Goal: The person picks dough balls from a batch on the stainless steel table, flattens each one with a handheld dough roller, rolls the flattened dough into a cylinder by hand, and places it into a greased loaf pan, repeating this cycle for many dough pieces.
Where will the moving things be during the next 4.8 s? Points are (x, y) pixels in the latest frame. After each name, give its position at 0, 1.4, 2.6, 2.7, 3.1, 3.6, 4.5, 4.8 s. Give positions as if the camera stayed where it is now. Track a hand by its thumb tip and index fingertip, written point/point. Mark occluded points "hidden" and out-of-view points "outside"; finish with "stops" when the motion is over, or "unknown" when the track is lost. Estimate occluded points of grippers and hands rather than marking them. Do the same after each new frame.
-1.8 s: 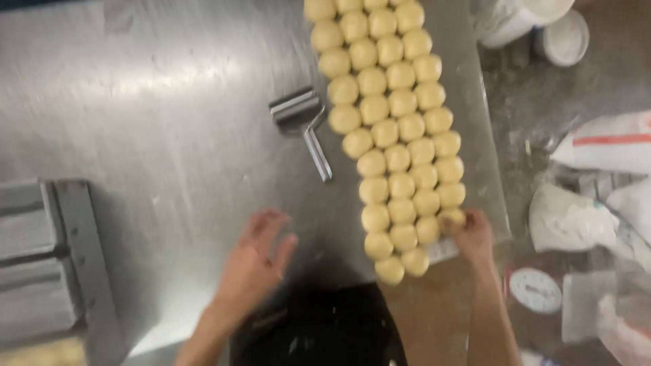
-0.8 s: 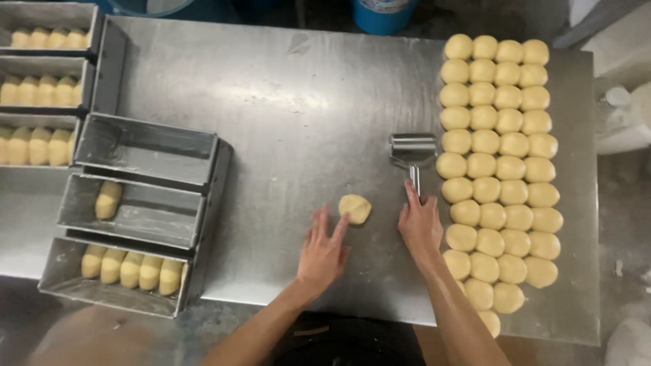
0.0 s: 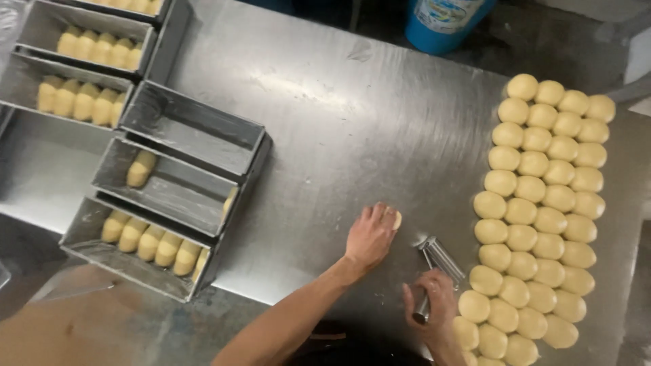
steel handheld dough roller: (435, 270) (410, 178) (459, 182) stops
yellow dough piece: (392, 219) (384, 213) (392, 218) (396, 219) (392, 222) (387, 230) (386, 239) (386, 243)
left hand: (395, 234)/(393, 209) (388, 277)/(389, 240) (373, 250)/(379, 223) (382, 219)/(381, 193) (380, 213)/(382, 203) (380, 221)/(380, 211) (378, 243)/(376, 228) (381, 253)/(378, 233)
right hand: (408, 286)/(418, 282) (414, 165)/(408, 180) (445, 214)/(435, 197) (419, 210)/(411, 186) (406, 200)/(409, 190) (399, 227)/(404, 221) (397, 246)/(400, 231) (392, 255)/(395, 235)

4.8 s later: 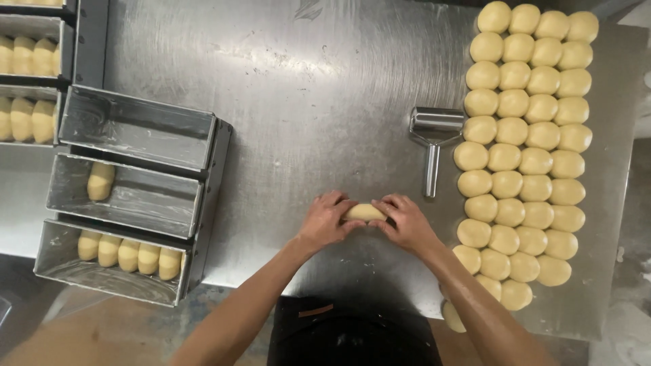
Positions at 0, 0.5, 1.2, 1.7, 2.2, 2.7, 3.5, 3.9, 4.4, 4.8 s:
steel handheld dough roller: (434, 138) (434, 138) (434, 138) (434, 138) (434, 138) (434, 138) (434, 138) (435, 140) (419, 226) (412, 221)
yellow dough piece: (364, 212) (352, 220) (201, 237) (124, 190) (128, 184) stops
yellow dough piece: (553, 270) (553, 270) (553, 270) (553, 270) (553, 270) (554, 263) (547, 285) (381, 200) (375, 179) (366, 186)
left hand: (361, 224)/(355, 203) (343, 250)/(339, 258) (170, 237)/(190, 225) (80, 183)/(87, 177) (125, 189)/(117, 187) (251, 172)/(246, 169) (525, 298)/(514, 242) (369, 231)/(379, 198) (377, 200)/(381, 175) (381, 232)/(375, 197)
right hand: (372, 224)/(373, 203) (362, 238)/(361, 215) (195, 241)/(212, 223) (133, 189)/(143, 188) (106, 206)/(124, 195) (518, 257)/(533, 260) (547, 291)/(572, 284) (424, 198)/(432, 168) (396, 252)/(412, 245) (412, 222)/(412, 232)

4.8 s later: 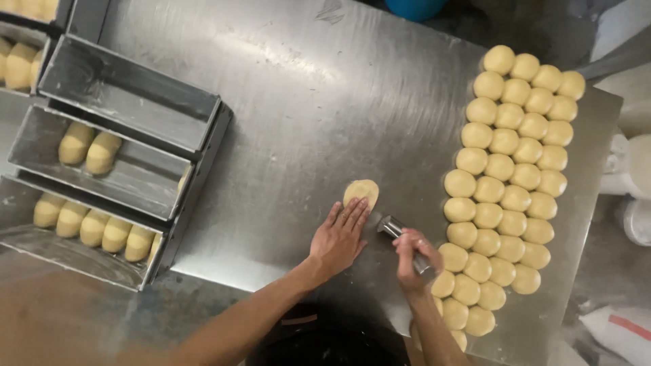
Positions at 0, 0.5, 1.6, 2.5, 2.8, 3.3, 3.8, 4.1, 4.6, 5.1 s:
steel handheld dough roller: (401, 238) (382, 149) (370, 203) (428, 144) (433, 153) stops
yellow dough piece: (361, 196) (353, 180) (361, 179) (368, 186) (373, 192) (367, 200) (369, 201) (366, 202) (365, 207) (358, 213)
left hand: (367, 243)/(366, 209) (363, 236)/(365, 201) (339, 281)/(353, 248) (347, 238)/(357, 208) (373, 175)/(375, 145) (366, 179)/(364, 172) (361, 196)/(363, 181) (355, 200)/(354, 188) (347, 215)/(349, 202) (344, 231)/(344, 213)
right hand: (402, 238)/(401, 249) (380, 140)/(377, 160) (374, 193)/(367, 210) (403, 162)/(420, 144) (402, 182)/(395, 159) (379, 184)/(380, 180) (371, 199)/(377, 192) (369, 209)/(374, 199) (359, 220)/(365, 206) (350, 228)/(355, 205)

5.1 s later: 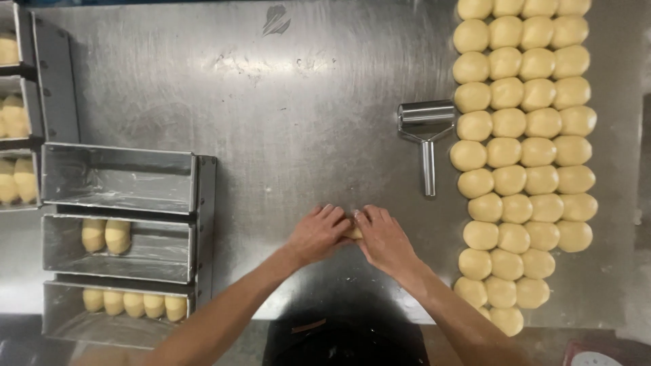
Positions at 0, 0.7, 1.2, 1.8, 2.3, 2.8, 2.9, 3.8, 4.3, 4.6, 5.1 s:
yellow dough piece: (354, 230) (257, 270) (136, 235) (134, 236) (130, 230) (140, 235) stops
yellow dough piece: (575, 236) hidden hidden hidden hidden hidden hidden (569, 236) (595, 240) (613, 284) (360, 198)
left hand: (352, 244)/(347, 226) (242, 279)/(249, 261) (112, 236)/(98, 223) (119, 247)/(103, 232) (118, 240)/(121, 233) (120, 247)/(116, 237) (127, 247)/(119, 238) (285, 249)/(276, 246) (450, 278)/(437, 263) (532, 299)/(516, 248) (356, 234)/(351, 199)
right hand: (357, 240)/(355, 215) (259, 283)/(268, 258) (132, 238)/(148, 229) (129, 246)/(155, 239) (117, 229)/(127, 223) (148, 242)/(161, 242) (152, 242)/(167, 238) (568, 234)/(574, 241) (594, 238)/(613, 236) (591, 289)/(628, 278) (419, 196)/(432, 163)

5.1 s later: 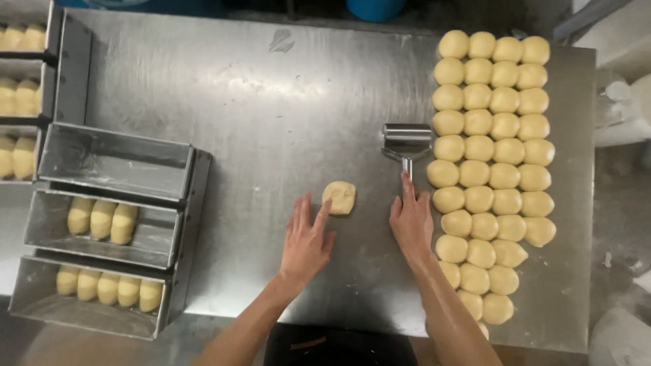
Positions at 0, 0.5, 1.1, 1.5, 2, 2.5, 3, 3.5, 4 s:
steel handheld dough roller: (407, 150) (389, 240) (345, 185) (335, 185) (335, 222) (328, 242) (411, 160) (417, 162) (417, 162)
yellow dough piece: (339, 198) (348, 189) (328, 198) (335, 174) (338, 196) (338, 196) (338, 196) (340, 200) (338, 210)
left hand: (332, 234)/(330, 197) (339, 214)/(350, 183) (348, 241)/(339, 206) (350, 241)/(339, 208) (338, 279)/(342, 251) (302, 288)/(299, 254) (315, 211)/(310, 189) (330, 191)/(333, 170) (330, 196)/(329, 186)
right hand: (395, 203)/(407, 173) (366, 250)/(373, 251) (328, 168)/(333, 181) (322, 178)/(323, 188) (324, 212)/(325, 225) (314, 233)/(321, 253) (412, 194)/(391, 167) (357, 189)/(350, 177) (348, 205)/(351, 191)

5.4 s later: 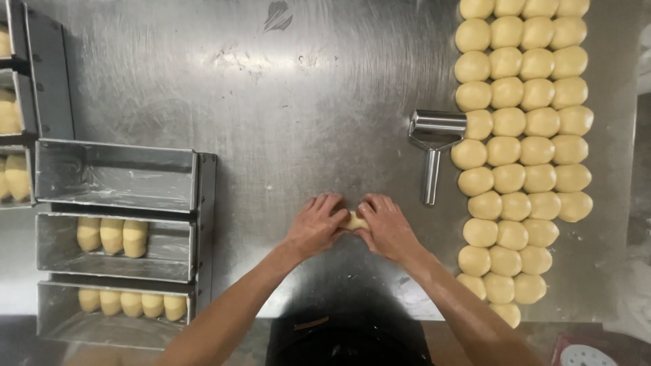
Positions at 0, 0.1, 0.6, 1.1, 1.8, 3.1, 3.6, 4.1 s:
yellow dough piece: (354, 221) (351, 222) (340, 242) (143, 280) (141, 241) hidden hidden (149, 292)
yellow dough piece: hidden hidden hidden hidden hidden (463, 312) (457, 303) (315, 263)
yellow dough piece: (508, 315) (508, 315) hidden hidden hidden (488, 306) (487, 312) (506, 313)
left hand: (348, 230)/(345, 215) (344, 231)/(344, 219) (325, 262)/(332, 258) (95, 265)/(102, 251) (123, 228)/(124, 226) (452, 342)/(458, 332) (471, 337)/(484, 322) (313, 288)/(317, 266)
right hand: (357, 232)/(360, 213) (353, 230)/(352, 203) (345, 247)/(347, 228) (153, 283)/(169, 255) (155, 236)/(170, 236) (494, 309)/(510, 302) (488, 321)/(493, 317) (504, 330)/(533, 318)

